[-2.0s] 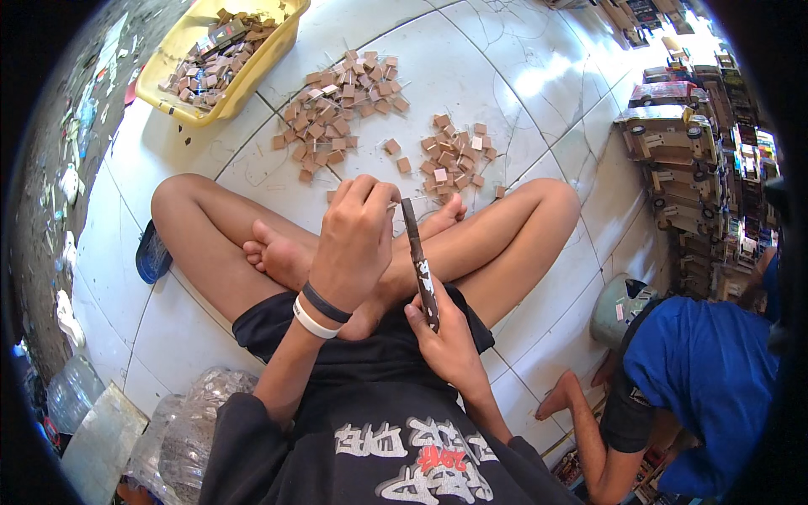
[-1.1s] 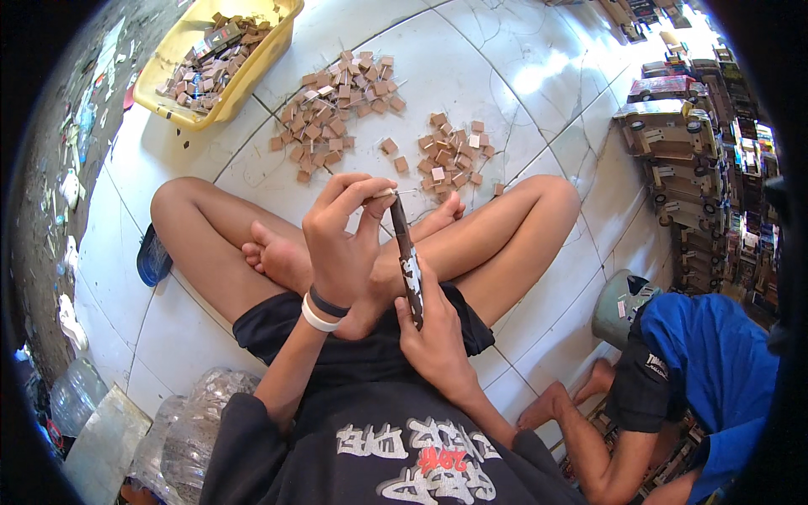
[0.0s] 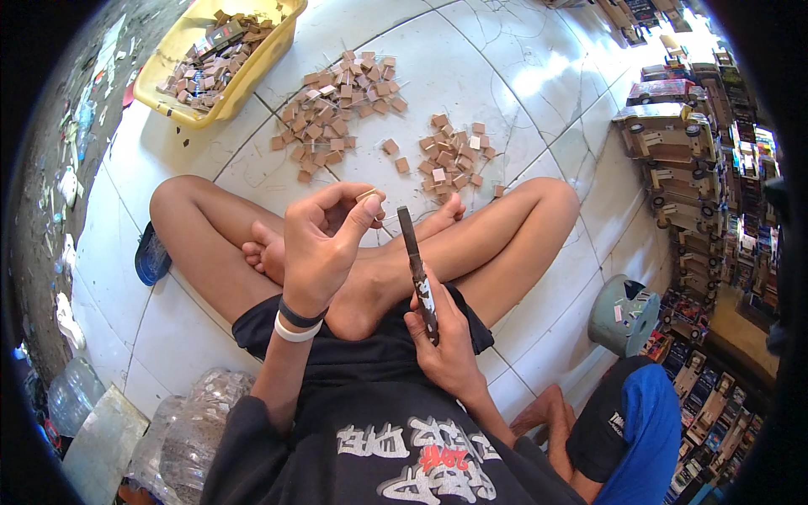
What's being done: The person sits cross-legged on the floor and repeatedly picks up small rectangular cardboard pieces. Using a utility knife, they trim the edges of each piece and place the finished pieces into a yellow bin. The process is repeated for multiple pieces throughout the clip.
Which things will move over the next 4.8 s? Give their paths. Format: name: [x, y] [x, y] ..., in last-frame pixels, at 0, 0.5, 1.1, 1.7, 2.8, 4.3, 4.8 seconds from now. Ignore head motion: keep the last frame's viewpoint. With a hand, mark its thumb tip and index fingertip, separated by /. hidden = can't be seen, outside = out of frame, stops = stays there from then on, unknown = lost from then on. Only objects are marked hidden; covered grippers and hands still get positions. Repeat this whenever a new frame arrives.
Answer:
pliers with worn handles: [418, 273] [420, 276] [418, 277] [412, 297] [423, 290] [441, 277] [417, 277]
small brown square piece with wire: [370, 197] [379, 206] [371, 205] [378, 217] [394, 229] [355, 222] hidden
small brown square piece with wire: [332, 196] [332, 196] [332, 196] [332, 196] [332, 196] [340, 199] [378, 222]
left hand: [376, 200]/[380, 195] [398, 219]/[382, 187] [389, 220]/[374, 190] [392, 229]/[395, 214] [392, 240]/[391, 228] [338, 210]/[338, 204] [373, 231]/[381, 216]
right hand: [406, 316]/[421, 263] [408, 315]/[424, 265] [408, 315]/[423, 265] [409, 358]/[380, 311] [421, 342]/[406, 300] [422, 313]/[427, 281] [409, 324]/[418, 274]

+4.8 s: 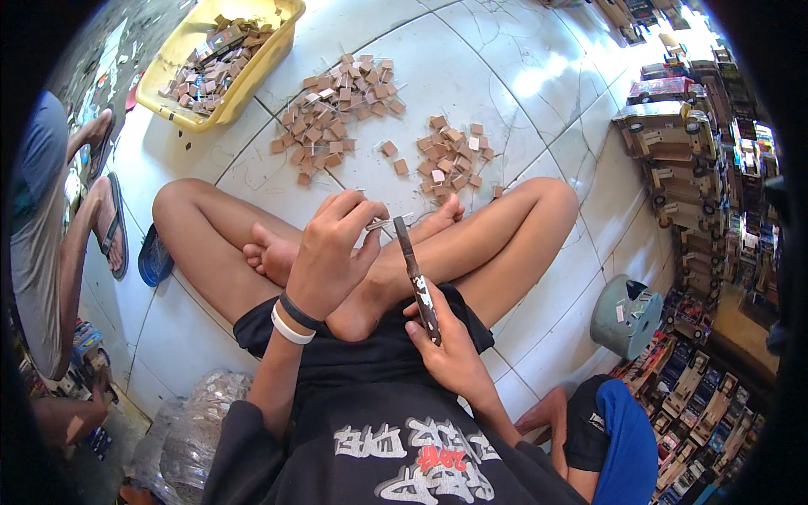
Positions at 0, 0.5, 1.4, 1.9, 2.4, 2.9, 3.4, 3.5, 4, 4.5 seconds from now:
small brown square piece with wire: [376, 223] [377, 224] [376, 223] [376, 224] [349, 205] [357, 218] [362, 218] [360, 216] [355, 209] [353, 209]
left hand: [371, 232]/[379, 217] [372, 233]/[381, 217] [369, 233]/[381, 215] [375, 229]/[378, 208] [350, 205]/[360, 206] [362, 220]/[370, 223] [374, 227]/[376, 217] [378, 228]/[376, 214] [371, 220]/[370, 210] [368, 219]/[368, 208]
right hand: [408, 324]/[417, 274] [407, 330]/[415, 279] [405, 327]/[410, 285] [415, 319]/[423, 262] [413, 317]/[433, 262] [404, 325]/[422, 268] [404, 326]/[422, 270] [401, 325]/[420, 269] [402, 321]/[419, 264] [401, 318]/[421, 258]

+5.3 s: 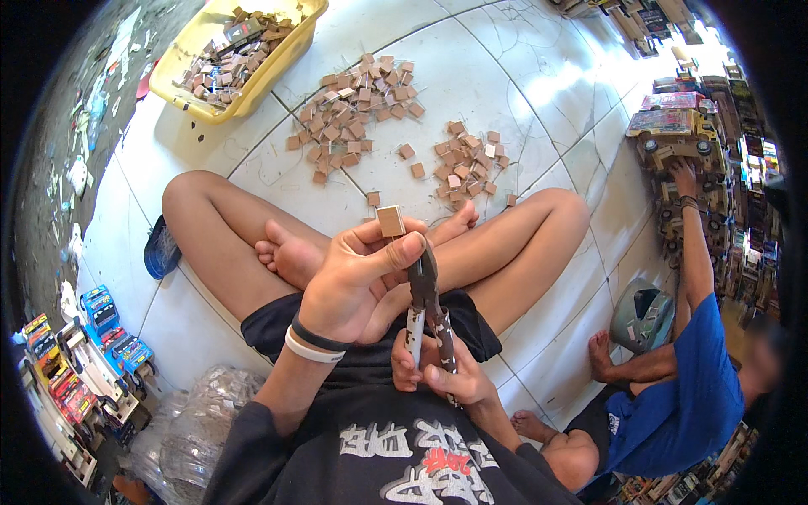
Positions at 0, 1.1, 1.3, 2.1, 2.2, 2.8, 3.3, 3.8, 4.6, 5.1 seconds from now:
pliers with worn handles: [427, 307] [430, 289] [429, 290] [439, 299] [454, 286] [464, 281] [434, 277] [429, 277] stops
small brown square piece with wire: [390, 221] [394, 222] [402, 230] [429, 244] [433, 233] hidden hidden hidden hidden hidden
small brown square piece with wire: [372, 199] [372, 199] [372, 199] [372, 199] [372, 199] [384, 201] [394, 202] [397, 212] stops
left hand: [399, 238]/[416, 227] [395, 233]/[404, 214] [401, 240]/[411, 222] [422, 250]/[433, 236] [427, 245]/[431, 234] [375, 206]/[374, 191] [396, 208]/[391, 189] [399, 218]/[396, 202] stops
right hand: [427, 371]/[404, 300] [423, 346]/[415, 288] [422, 350]/[414, 289] [412, 332]/[412, 324] [428, 319]/[426, 310] [442, 305]/[439, 286] [417, 323]/[431, 277] [409, 326]/[423, 276] [409, 321]/[422, 274] [406, 323]/[412, 288]

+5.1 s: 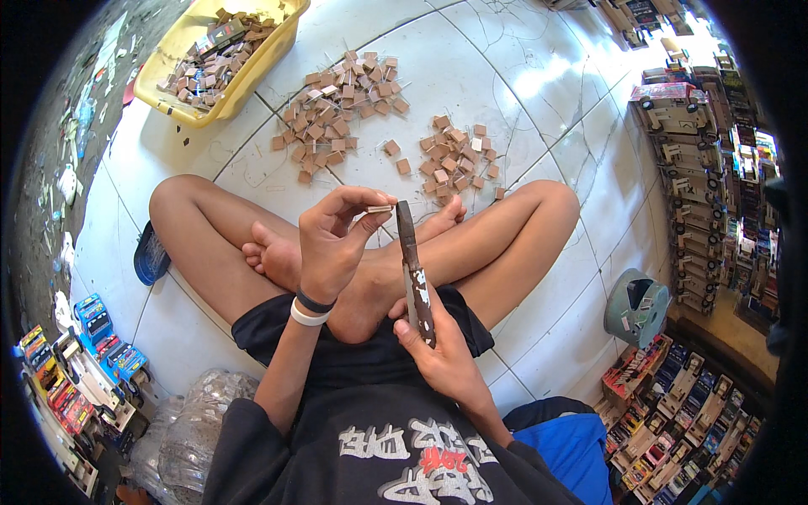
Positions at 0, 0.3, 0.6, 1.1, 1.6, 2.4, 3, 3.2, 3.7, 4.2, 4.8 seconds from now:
pliers with worn handles: [415, 271] [406, 280] [399, 271] [419, 278] [409, 281] [409, 280] [411, 296] [408, 299] [416, 285] [413, 285] [417, 291]
small brown square piece with wire: [380, 208] [373, 209] [370, 214] [347, 196] [350, 206] [352, 205] [367, 215] [367, 214] [366, 209] [377, 219] [388, 234]
left hand: [383, 214]/[381, 200] [381, 217]/[377, 195] [373, 219]/[366, 198] [347, 203]/[350, 188] [354, 213]/[352, 200] [352, 212]/[356, 202] [380, 224]/[392, 201] [381, 228]/[391, 204] [365, 215]/[369, 195] [378, 231]/[382, 205] [388, 243]/[395, 221]
right hand: [394, 321]/[400, 285] [392, 330]/[396, 279] [401, 311]/[417, 254] [411, 316]/[429, 257] [401, 323]/[419, 261] [399, 323]/[419, 259] [403, 358]/[390, 301] [417, 361]/[384, 318] [411, 336]/[412, 280] [414, 343]/[404, 286] [398, 339]/[395, 327]

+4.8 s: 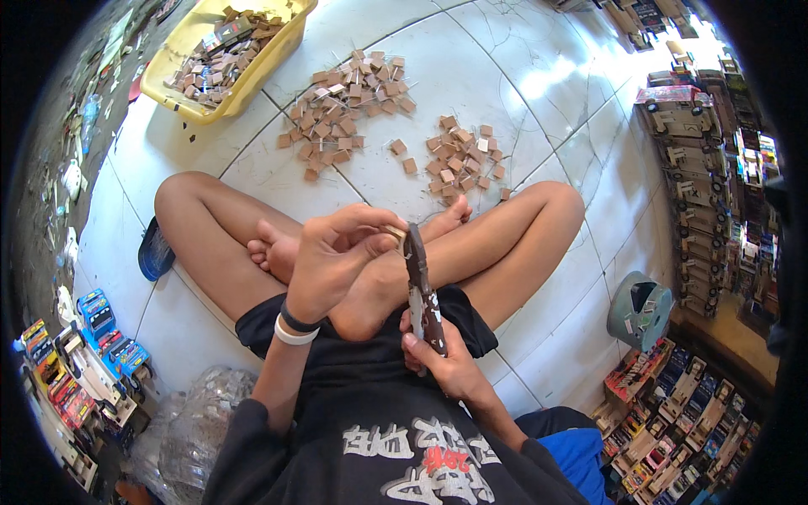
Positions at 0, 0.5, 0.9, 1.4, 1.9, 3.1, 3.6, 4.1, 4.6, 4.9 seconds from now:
pliers with worn handles: [422, 290] [467, 281] [455, 275] [450, 272] [438, 267] [427, 276] [424, 274] [424, 274] [402, 273] [410, 254]
small brown square piece with wire: hidden hidden hidden hidden hidden [386, 214] [387, 215] [386, 213] [375, 212] [351, 185]
left hand: [394, 241]/[401, 220] [398, 207]/[391, 192] [367, 213]/[363, 206] [372, 198]/[375, 183] [376, 208]/[376, 196] [386, 220]/[391, 207] [386, 221]/[392, 208] [383, 221]/[390, 207] [371, 213]/[372, 196] [357, 192]/[353, 168]
right hand: [403, 338]/[399, 326] [444, 302]/[447, 280] [434, 300]/[434, 278] [427, 300]/[429, 277] [418, 305]/[422, 272] [411, 330]/[433, 261] [411, 331]/[429, 260] [411, 329]/[428, 262] [402, 316]/[421, 252] [396, 299]/[423, 234]

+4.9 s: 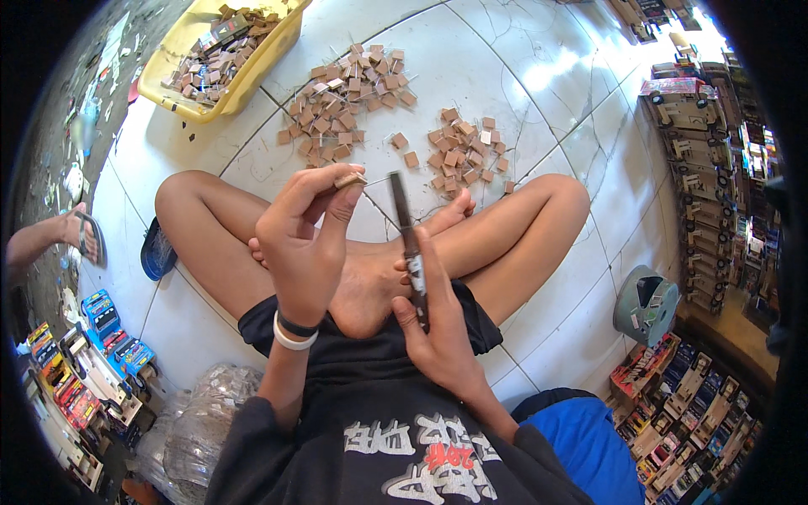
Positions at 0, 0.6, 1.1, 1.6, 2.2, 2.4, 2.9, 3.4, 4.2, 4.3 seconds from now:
pliers with worn handles: [412, 250] [422, 266] [419, 265] [416, 265] [413, 271] [416, 289] [424, 277] stops
small brown square piece with wire: [350, 181] [354, 188] [351, 189] [346, 188] [350, 198] [368, 199] [354, 191] [390, 213] stops
left hand: [355, 187]/[351, 163] [357, 196]/[363, 186] [356, 196]/[364, 189] [350, 195]/[358, 188] [381, 208]/[385, 179] [388, 215]/[392, 184] [352, 195]/[362, 183] [393, 225]/[397, 205] stops
right hand: [398, 296]/[424, 229] [412, 317]/[427, 248] [411, 316]/[425, 246] [409, 316]/[420, 243] [400, 332]/[413, 254] [433, 359]/[401, 275] [417, 328]/[424, 262] [422, 340]/[420, 266] [426, 345]/[424, 265] [425, 347]/[423, 266]

